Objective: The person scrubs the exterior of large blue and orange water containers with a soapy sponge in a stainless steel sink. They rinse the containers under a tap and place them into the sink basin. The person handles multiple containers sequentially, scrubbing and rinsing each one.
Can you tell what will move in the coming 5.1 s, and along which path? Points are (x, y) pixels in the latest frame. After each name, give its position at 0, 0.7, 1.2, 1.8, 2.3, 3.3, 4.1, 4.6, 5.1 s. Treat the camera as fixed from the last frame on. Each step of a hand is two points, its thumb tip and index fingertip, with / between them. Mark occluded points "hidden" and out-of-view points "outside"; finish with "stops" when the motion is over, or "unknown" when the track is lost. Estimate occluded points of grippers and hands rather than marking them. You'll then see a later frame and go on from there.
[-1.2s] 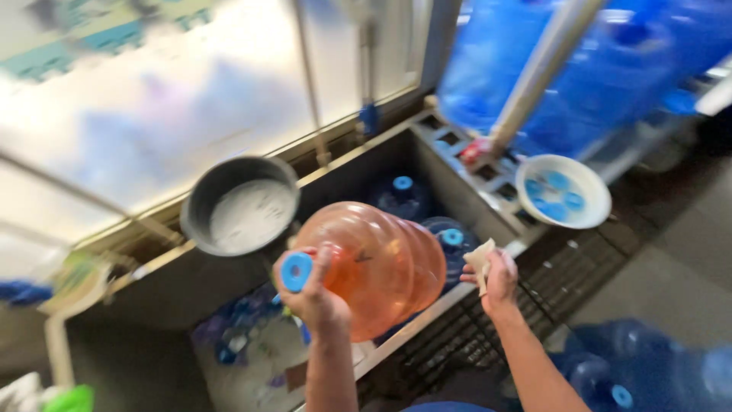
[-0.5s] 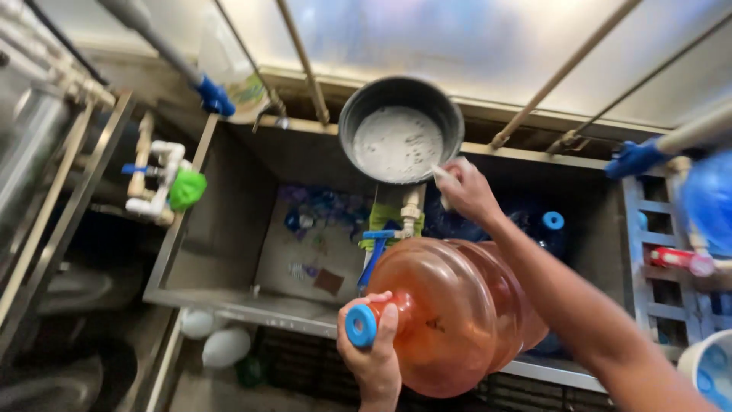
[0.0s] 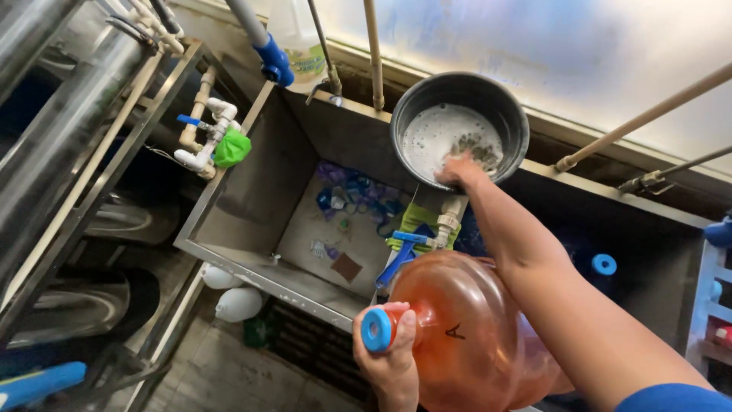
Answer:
orange water jug with blue cap: (471, 334) (481, 325) (496, 365) (472, 385) outside outside (424, 406) (422, 404) (419, 389)
white soapy sponge pad: (460, 162) (516, 260) (503, 343) (519, 366) (460, 279) (426, 319) (533, 336) outside (482, 323)
left hand: (408, 315)/(387, 308) (394, 294)/(381, 295) (398, 326)/(380, 329) (376, 342)/(347, 338) (403, 379)/(380, 359) (391, 393)/(375, 383) (319, 380)/(302, 363) (307, 379)/(290, 364) (298, 370)/(284, 351)
right hand: (435, 174)/(445, 162) (517, 283)/(503, 262) (495, 361)/(485, 329) (506, 373)/(512, 344) (477, 273)/(462, 256) (415, 334)/(410, 311) (525, 340)/(525, 321) outside/(429, 405) (465, 335)/(457, 312)

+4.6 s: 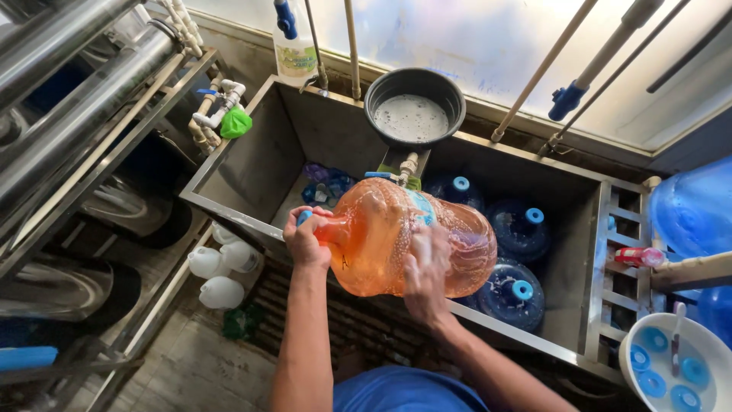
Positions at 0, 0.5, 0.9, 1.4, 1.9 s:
white soapy sponge pad: (421, 246) (450, 200) (443, 244) (401, 169) (475, 252)
left hand: (322, 220)/(309, 211) (312, 224)/(302, 212) (311, 212)/(297, 213) (352, 210)/(336, 200) (320, 206)/(303, 204)
right hand: (408, 258)/(411, 245) (437, 208)/(432, 196) (431, 247)/(436, 233) (398, 175)/(391, 168) (460, 249)/(471, 241)

